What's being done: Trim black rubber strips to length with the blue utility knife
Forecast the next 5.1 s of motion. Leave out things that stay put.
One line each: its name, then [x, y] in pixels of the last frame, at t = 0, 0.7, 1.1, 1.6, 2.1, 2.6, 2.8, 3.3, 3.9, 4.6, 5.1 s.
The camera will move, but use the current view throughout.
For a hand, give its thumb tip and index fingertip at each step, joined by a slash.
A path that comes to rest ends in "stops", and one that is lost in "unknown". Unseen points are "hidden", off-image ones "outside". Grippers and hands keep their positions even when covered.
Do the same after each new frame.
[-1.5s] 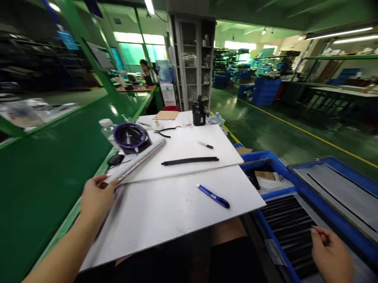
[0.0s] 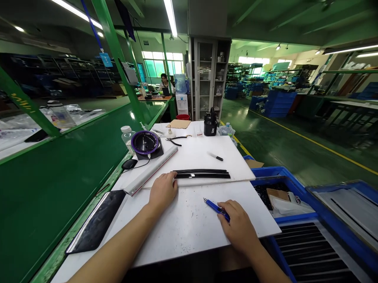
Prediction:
left hand: [175, 180]/[178, 176] [182, 177]/[187, 177] [183, 177]/[187, 178] [182, 178]/[188, 178] [182, 178]/[187, 179] [181, 183]/[188, 182] [183, 184]/[187, 183] [183, 185]/[185, 183] [183, 184]/[185, 183] [183, 180]/[184, 180] [184, 179]/[187, 179]

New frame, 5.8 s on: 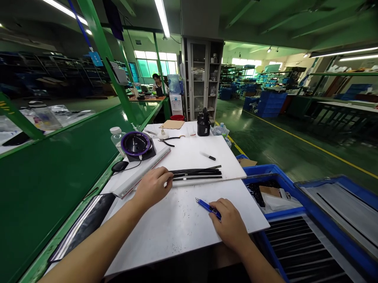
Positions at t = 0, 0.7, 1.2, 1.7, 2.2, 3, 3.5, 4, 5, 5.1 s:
blue utility knife: [209, 208] [209, 209] [209, 209] [216, 198] [237, 199] [219, 252] [219, 258] [218, 264] [170, 278] [166, 276]
black rubber strip: [194, 171] [215, 186] [227, 187] [198, 183] [172, 205] [153, 243] [88, 261] outside outside outside
left hand: [172, 178]/[173, 178] [182, 190]/[186, 190] [180, 193]/[186, 192] [165, 190]/[170, 188] [131, 219]/[138, 214] [82, 231]/[107, 213] [88, 237]/[93, 258] [130, 255]/[144, 268] [145, 270]/outside [146, 269]/outside
right hand: [215, 212]/[209, 207] [214, 213]/[209, 208] [214, 213]/[209, 208] [220, 205]/[216, 195] [226, 201]/[219, 198] [201, 254]/[197, 255] unknown

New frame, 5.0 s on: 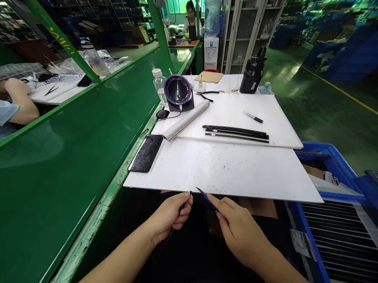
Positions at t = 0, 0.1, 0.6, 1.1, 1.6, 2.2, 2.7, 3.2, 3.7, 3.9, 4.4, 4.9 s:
blue utility knife: [211, 204] [208, 201] [204, 199] [211, 204] [208, 202] [207, 201] [211, 206] [208, 203] [207, 201] [207, 201] stops
black rubber strip: [174, 224] [172, 228] [172, 228] [171, 231] [171, 230] [171, 231] [169, 230] stops
right hand: [221, 212]/[206, 194] [219, 212]/[203, 194] [219, 213]/[201, 195] [219, 218]/[202, 197] stops

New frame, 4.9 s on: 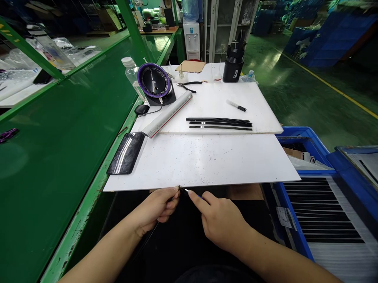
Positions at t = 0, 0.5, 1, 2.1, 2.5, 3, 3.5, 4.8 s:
blue utility knife: [197, 197] [195, 196] [195, 195] [223, 196] [203, 197] [190, 194] stops
black rubber strip: [154, 230] [154, 230] [154, 230] [176, 260] [164, 217] [161, 221] [155, 228] [156, 228]
left hand: [181, 187]/[176, 198] [180, 187]/[175, 198] [181, 187]/[176, 198] [183, 234]/outside [175, 190]/[181, 202] [176, 189]/[175, 199] [179, 188]/[173, 200] [180, 188]/[174, 199]
right hand: [206, 211]/[189, 191] [206, 209]/[189, 191] [206, 209]/[189, 191] [225, 209]/[221, 188] [212, 208]/[199, 190] [203, 203]/[187, 188] [203, 207]/[185, 190] [202, 208]/[186, 190]

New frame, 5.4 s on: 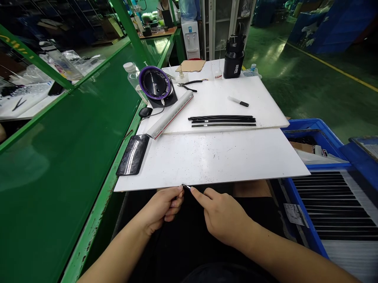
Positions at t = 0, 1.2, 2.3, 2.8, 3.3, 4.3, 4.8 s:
blue utility knife: [195, 193] [198, 194] [201, 196] [195, 191] [194, 189] [196, 191] [198, 185]
right hand: [209, 208]/[191, 189] [209, 208]/[192, 190] [210, 210]/[192, 190] [209, 204]/[191, 187] [209, 202]/[191, 187] [207, 205]/[190, 188] [211, 199]/[196, 182]

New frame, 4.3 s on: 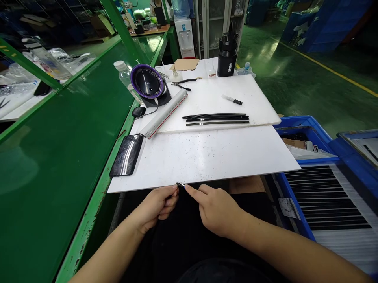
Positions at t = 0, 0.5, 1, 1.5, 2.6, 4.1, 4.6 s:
blue utility knife: [191, 189] [193, 184] [189, 188] [189, 188] [190, 189] [243, 148] [232, 152]
black rubber strip: [157, 222] [159, 230] [164, 222] [157, 226] [154, 228] [184, 246] [182, 181]
left hand: [180, 185]/[174, 196] [182, 188]/[181, 198] [178, 186]/[182, 193] [178, 184]/[175, 196] [178, 185]/[174, 196] [190, 214]/[195, 263] [191, 175]/[189, 161]
right hand: [203, 203]/[186, 187] [206, 196]/[191, 180] [202, 201]/[186, 184] [202, 202]/[185, 185] [203, 204]/[186, 186] [244, 156]/[239, 138] [237, 157]/[232, 143]

